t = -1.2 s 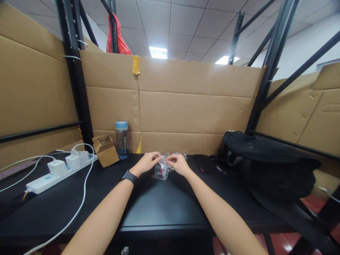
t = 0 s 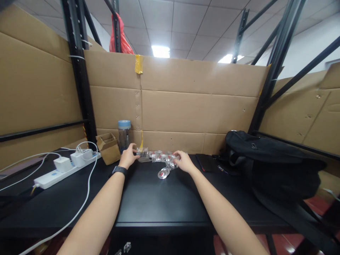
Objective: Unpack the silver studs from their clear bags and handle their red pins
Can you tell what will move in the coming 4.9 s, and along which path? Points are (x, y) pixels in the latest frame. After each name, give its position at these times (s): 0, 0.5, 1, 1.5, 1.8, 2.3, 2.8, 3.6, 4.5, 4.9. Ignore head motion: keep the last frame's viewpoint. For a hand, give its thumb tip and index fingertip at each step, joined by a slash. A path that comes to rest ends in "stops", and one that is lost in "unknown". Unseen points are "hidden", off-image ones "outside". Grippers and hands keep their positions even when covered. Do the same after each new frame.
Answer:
clear plastic bag: (142, 152) (140, 154) (137, 157) (137, 157) (137, 157) (137, 157) (137, 157) (137, 157) hidden hidden
clear plastic bag: (171, 164) (171, 163) (176, 163) (189, 166) (186, 166) (181, 164) (173, 155) (174, 151) (141, 155) (140, 153)
silver stud with red pin: hidden hidden (176, 163) (188, 164) (185, 164) (180, 166) (174, 176) stops
left hand: (139, 157)/(137, 146) (144, 152)/(143, 146) (161, 162)/(163, 160) (164, 165)/(166, 164) (165, 165)/(168, 164) (171, 167)/(178, 159) (171, 158)/(172, 152) (171, 163)/(172, 153) (146, 156)/(143, 157) (139, 153)/(140, 153)
right hand: (175, 161)/(173, 155) (176, 169)/(171, 164) (181, 160)/(177, 161) (188, 156)/(185, 155) (185, 155)/(184, 154) (183, 154)/(182, 153) (177, 155)/(179, 145) (176, 158)/(177, 145) (177, 155)/(178, 148) (177, 157)/(177, 150)

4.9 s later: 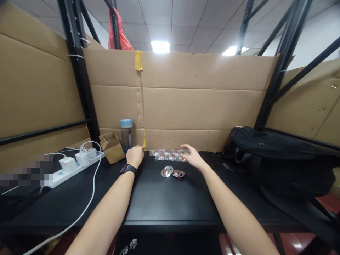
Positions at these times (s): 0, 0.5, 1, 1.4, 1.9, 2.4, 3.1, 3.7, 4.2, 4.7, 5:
clear plastic bag: (180, 157) (180, 157) (182, 158) (187, 164) (186, 155) (176, 151) (176, 149) (140, 143) (141, 149) stops
silver stud with red pin: hidden (182, 157) (182, 158) (187, 165) (184, 167) stops
left hand: (142, 151)/(143, 152) (146, 156)/(143, 156) (162, 155)/(164, 153) (170, 163)/(174, 160) (175, 159)/(175, 150) (173, 152)/(172, 152) (174, 163)/(178, 153) (140, 150)/(144, 145) (147, 157)/(145, 156) (156, 155)/(157, 151) (163, 158)/(165, 156)
right hand: (180, 155)/(180, 148) (186, 163)/(182, 155) (186, 157)/(184, 158) (189, 155)/(189, 157) (190, 146)/(188, 148) (179, 154)/(179, 144) (179, 155)/(180, 142) (179, 153)/(178, 147) (176, 162)/(173, 156) (175, 160)/(175, 156) (181, 155)/(179, 154)

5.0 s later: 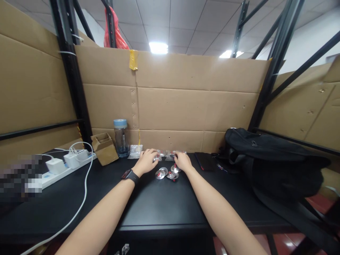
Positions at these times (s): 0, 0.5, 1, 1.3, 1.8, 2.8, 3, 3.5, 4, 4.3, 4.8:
clear plastic bag: (169, 157) (176, 161) (173, 163) (171, 160) (170, 161) (167, 153) (166, 153) (166, 151) (135, 151) stops
silver stud with red pin: (169, 157) (177, 159) (173, 157) (173, 157) (171, 159) (174, 171) stops
left hand: (157, 159)/(160, 156) (169, 161)/(171, 155) (169, 162)/(168, 151) (169, 159)/(169, 158) (167, 160)/(167, 161) (166, 154)/(164, 150) (165, 154)/(162, 148) (167, 160)/(170, 157) (134, 158)/(139, 153) (139, 157)/(142, 152) (156, 160)/(158, 159)

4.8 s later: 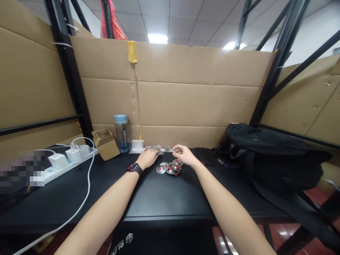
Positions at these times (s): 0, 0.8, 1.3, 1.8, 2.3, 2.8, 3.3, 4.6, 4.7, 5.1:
clear plastic bag: (158, 152) (161, 159) (162, 158) (162, 159) (167, 152) (168, 148) (168, 145) (137, 146) stops
silver stud with red pin: hidden hidden hidden (162, 161) (159, 161) (156, 162) stops
left hand: (157, 156)/(159, 154) (154, 170)/(159, 163) (156, 159)/(154, 160) (161, 149)/(162, 151) (164, 152)/(163, 143) (162, 148)/(158, 145) (166, 155)/(172, 152) (152, 155)/(154, 149) (152, 154)/(153, 150) (149, 146)/(151, 148)
right hand: (173, 155)/(172, 152) (170, 160)/(169, 158) (171, 160)/(170, 158) (168, 155)/(167, 154) (173, 147)/(172, 149) (173, 149)/(177, 146) (171, 151)/(170, 146) stops

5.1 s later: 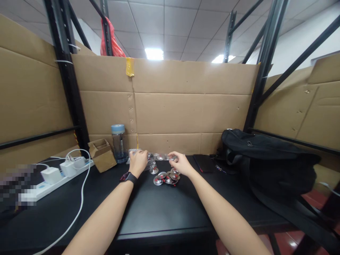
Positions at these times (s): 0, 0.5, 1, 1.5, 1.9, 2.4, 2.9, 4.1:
clear plastic bag: (151, 161) (164, 162) (163, 158) (167, 154) (144, 147) (134, 155) stops
clear plastic bag: hidden hidden hidden hidden (159, 157) (159, 157) (156, 157) (164, 163)
silver stud with red pin: (151, 163) (161, 169) (160, 172) (160, 172) (160, 172) (160, 172) (160, 172) hidden
silver stud with red pin: hidden hidden hidden hidden (159, 158) (159, 158) hidden (165, 161)
left hand: (147, 154)/(148, 157) (161, 156)/(163, 152) (160, 154)/(158, 154) (165, 165)/(168, 157) (144, 155)/(148, 154) (136, 163)/(139, 159) (144, 159)/(145, 155) (162, 159)/(164, 161)
right hand: (170, 162)/(168, 157) (168, 158)/(167, 159) (170, 157)/(169, 157) (169, 158)/(167, 152) (172, 157)/(170, 152) (172, 161)/(169, 157) (159, 160)/(159, 157) (165, 155)/(159, 156)

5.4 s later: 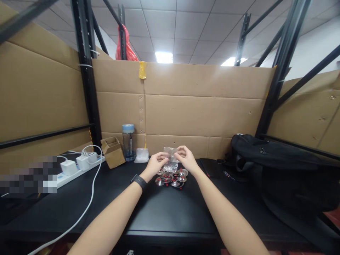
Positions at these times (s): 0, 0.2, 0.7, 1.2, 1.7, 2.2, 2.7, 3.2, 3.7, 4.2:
clear plastic bag: (170, 157) (170, 158) (170, 157) (170, 157) (171, 157) (145, 151) (142, 154) stops
left hand: (170, 160)/(168, 156) (168, 158)/(164, 153) (169, 161)/(171, 155) (169, 161)/(169, 149) (170, 165)/(173, 163) (142, 156)/(145, 155) (143, 164)/(144, 155) (147, 160)/(145, 157) (156, 161)/(157, 159) (168, 160)/(170, 158)
right hand: (176, 155)/(177, 151) (174, 158)/(177, 151) (174, 160)/(173, 155) (175, 162)/(172, 151) (174, 162)/(174, 147) (177, 159)/(178, 149) (181, 163)/(177, 158) (174, 162)/(173, 160) (178, 165)/(176, 162) (176, 155)/(175, 157)

